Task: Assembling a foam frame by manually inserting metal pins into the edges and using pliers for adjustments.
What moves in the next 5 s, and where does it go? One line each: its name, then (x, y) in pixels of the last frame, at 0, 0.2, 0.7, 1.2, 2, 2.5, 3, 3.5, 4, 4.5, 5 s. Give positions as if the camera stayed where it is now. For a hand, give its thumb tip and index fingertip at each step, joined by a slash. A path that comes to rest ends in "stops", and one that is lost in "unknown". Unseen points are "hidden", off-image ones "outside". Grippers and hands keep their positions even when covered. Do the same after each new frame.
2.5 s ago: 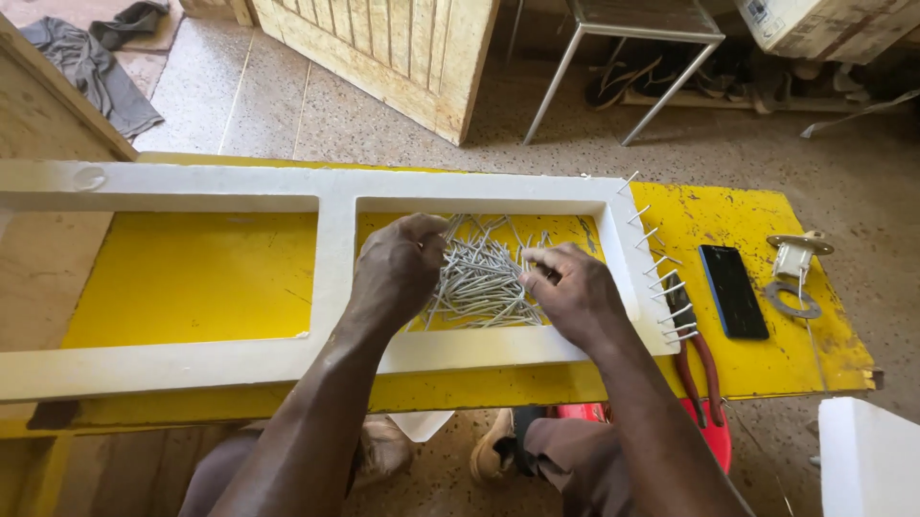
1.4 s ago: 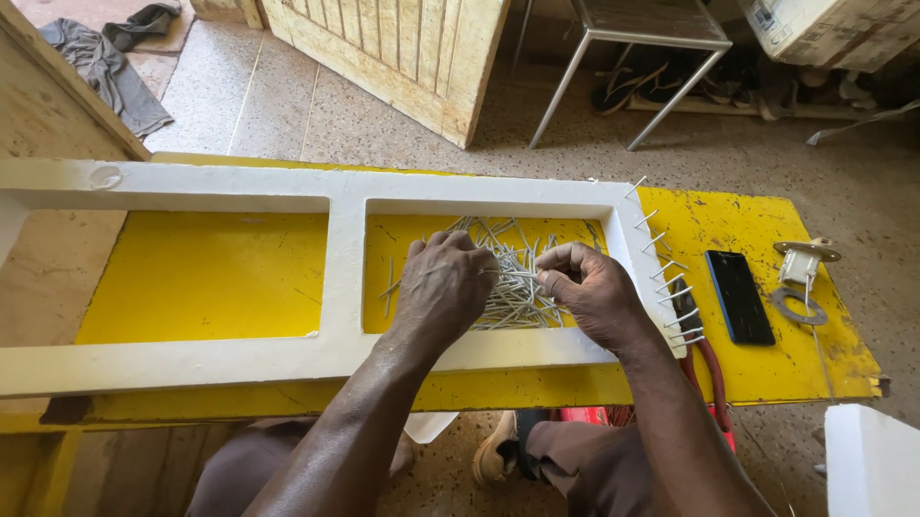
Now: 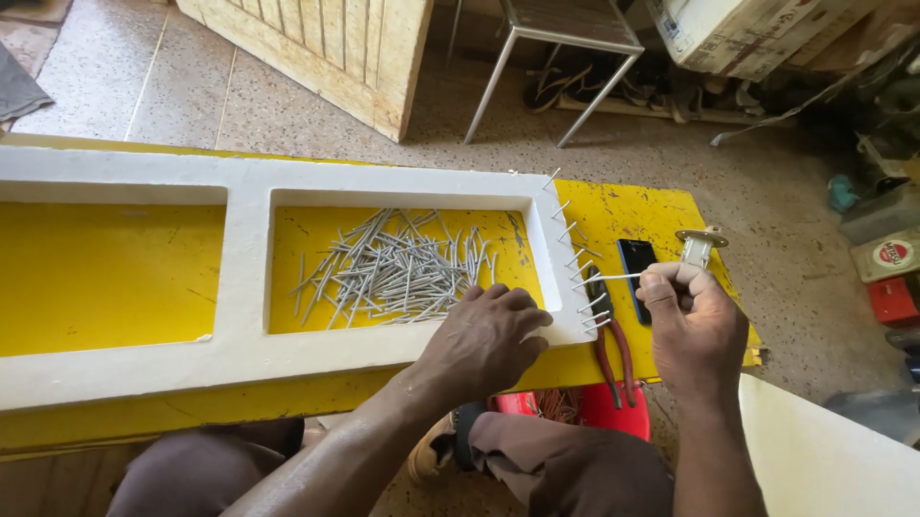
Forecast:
thin silver metal pin: (620, 277) (617, 252) (623, 273) (599, 293) (593, 298) (589, 297) stops
left hand: (548, 340)/(548, 322) (548, 332)/(546, 317) (545, 332)/(546, 314) (535, 335)/(539, 322) (538, 336)/(541, 319) (538, 338)/(541, 320) (539, 335)/(539, 322) (541, 340)/(540, 318) (545, 343)/(545, 321) (540, 346)/(540, 331) (548, 350)/(570, 307)
right hand: (650, 277)/(651, 273) (650, 252)/(649, 257) (655, 274)/(655, 274) (611, 290)/(613, 289) (609, 294)/(610, 294) (601, 292)/(607, 297) (594, 292)/(602, 296) (593, 291)/(597, 297) (593, 298)/(599, 308) (589, 297)/(596, 301) (594, 301)/(593, 299)

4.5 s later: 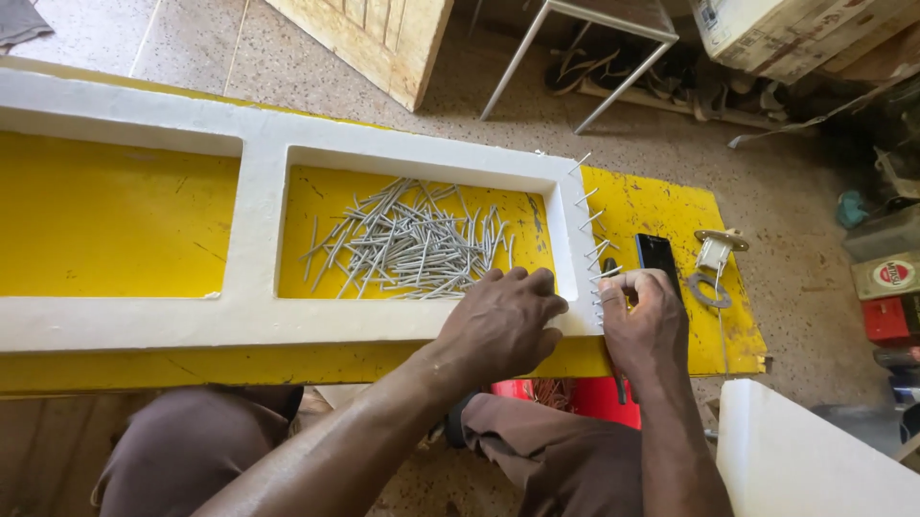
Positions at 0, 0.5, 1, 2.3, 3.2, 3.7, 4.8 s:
left hand: (555, 335)/(554, 319) (560, 339)/(587, 297) (562, 336)/(596, 290) (562, 339)/(578, 297) (558, 334)/(561, 304) stops
right hand: (607, 288)/(612, 293) (611, 292)/(609, 290) (619, 290)/(614, 291) (621, 303)/(626, 301) (635, 294)/(633, 295) (616, 299)/(620, 304) (614, 306)/(617, 307)

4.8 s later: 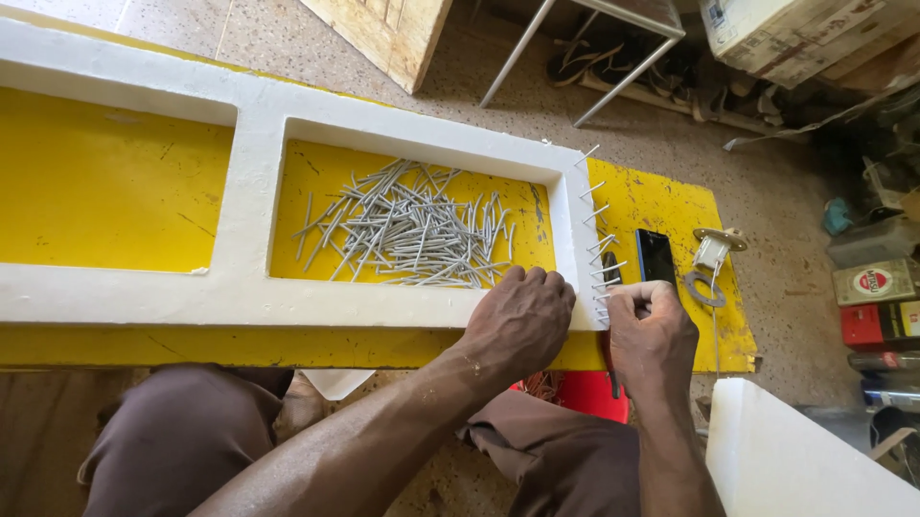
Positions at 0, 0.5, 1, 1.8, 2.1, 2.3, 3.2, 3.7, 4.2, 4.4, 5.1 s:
right hand: (617, 301)/(619, 302) (658, 280)/(633, 288) (644, 313)/(640, 314) (631, 315)/(631, 315) (619, 315)/(626, 312) (616, 311)/(623, 310) (608, 308)/(613, 306) (607, 309)/(614, 308) (624, 320)/(627, 312) (625, 319)/(623, 312) (617, 316)/(618, 312)

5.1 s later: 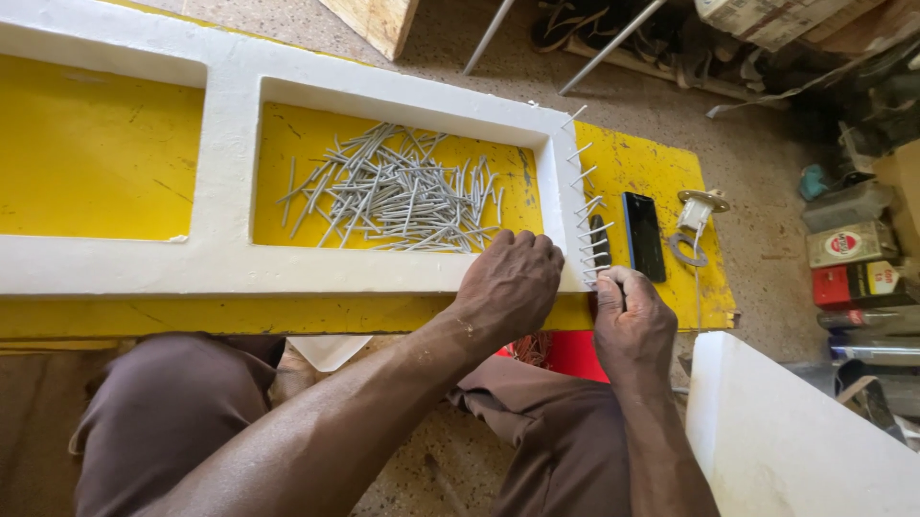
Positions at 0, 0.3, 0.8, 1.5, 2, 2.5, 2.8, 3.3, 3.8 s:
right hand: (606, 277)/(607, 273) (604, 282)/(608, 277) (617, 276)/(624, 264) (608, 274)/(610, 272) (603, 234)/(614, 227) (601, 233)/(600, 231) (598, 235)/(596, 234) (605, 220)/(608, 221) (601, 213)/(598, 213)

